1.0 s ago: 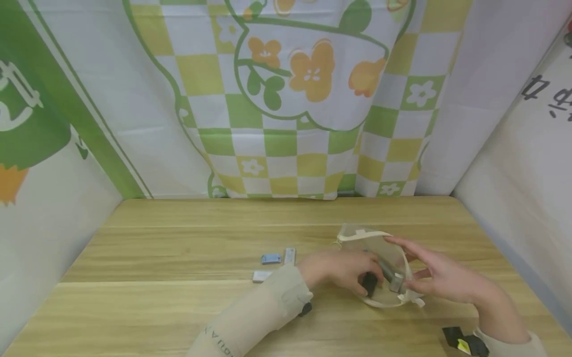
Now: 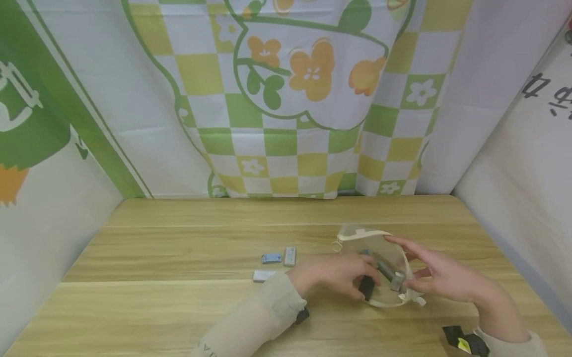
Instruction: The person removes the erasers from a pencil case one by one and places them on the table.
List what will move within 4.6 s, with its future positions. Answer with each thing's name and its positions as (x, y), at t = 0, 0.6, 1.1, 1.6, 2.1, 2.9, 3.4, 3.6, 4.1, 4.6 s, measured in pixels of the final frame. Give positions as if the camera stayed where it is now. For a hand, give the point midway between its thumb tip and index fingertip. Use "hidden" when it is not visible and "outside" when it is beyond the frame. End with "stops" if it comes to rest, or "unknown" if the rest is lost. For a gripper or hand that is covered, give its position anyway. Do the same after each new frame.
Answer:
black eraser: (366, 288) (359, 285) (358, 286) (354, 288) (346, 286) (335, 281) (326, 276) (322, 273) (314, 273) (306, 271)
left hand: (361, 288) (355, 286) (352, 286) (349, 288) (341, 287) (331, 281) (322, 276) (318, 274) (311, 272) (303, 271)

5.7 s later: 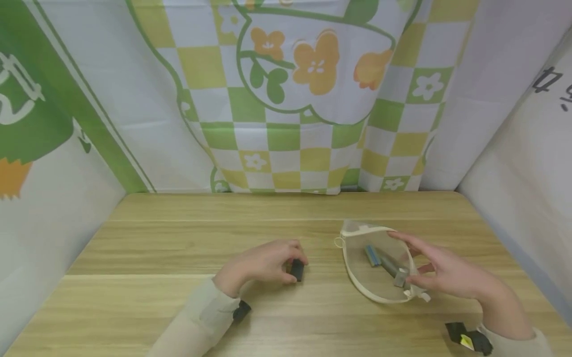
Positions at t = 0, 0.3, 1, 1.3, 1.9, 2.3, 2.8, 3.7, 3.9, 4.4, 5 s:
black eraser: (297, 270) (295, 271) (294, 273) (294, 273) (294, 275) (294, 276) (293, 283) (293, 283) (293, 283) (293, 283) hidden
left hand: (294, 270) (292, 272) (292, 274) (292, 275) (292, 275) (295, 270) (300, 261) (319, 257) (326, 257) (336, 257) (350, 258)

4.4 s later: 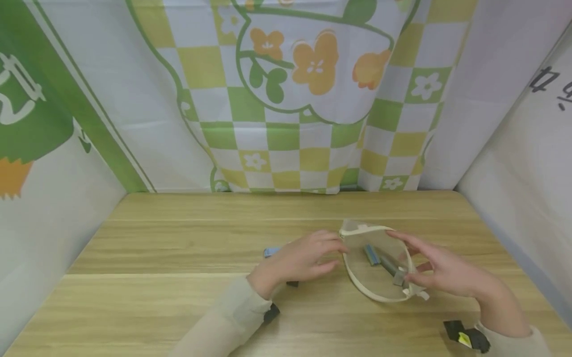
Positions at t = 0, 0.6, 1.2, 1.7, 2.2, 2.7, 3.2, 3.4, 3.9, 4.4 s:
long blue eraser: (372, 255) (372, 255) (372, 255) (372, 255) (372, 255) (377, 259) (378, 259) (377, 258) (375, 262) (371, 267)
left hand: (335, 256) (349, 257) (361, 258) (368, 259) (370, 259) (371, 259) (371, 262) (370, 263) (365, 264) (360, 266)

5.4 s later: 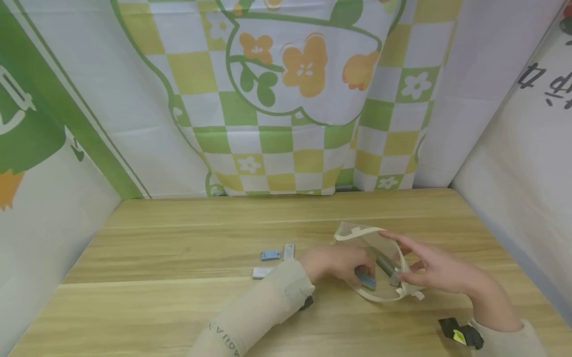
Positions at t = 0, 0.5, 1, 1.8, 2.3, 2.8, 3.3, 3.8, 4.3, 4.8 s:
long blue eraser: (366, 279) (363, 282) (363, 284) (359, 282) (356, 282) (352, 284) (346, 282) (341, 280) (334, 279) (329, 280)
left hand: (355, 279) (354, 282) (353, 283) (350, 282) (348, 280) (343, 281) (338, 280) (333, 280) (327, 279) (323, 278)

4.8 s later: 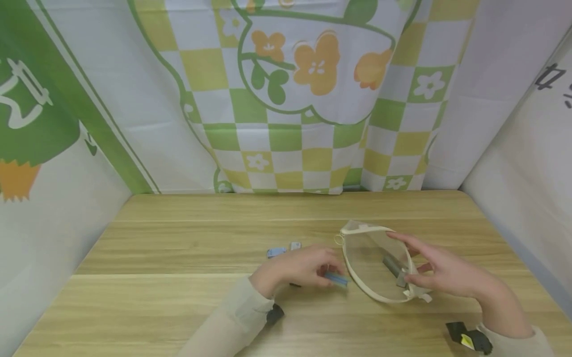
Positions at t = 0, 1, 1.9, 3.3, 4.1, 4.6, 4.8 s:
long blue eraser: (336, 280) (317, 276) (303, 277) (279, 282) (275, 287) stops
left hand: (329, 277) (312, 275) (298, 278) (272, 280) (269, 284) stops

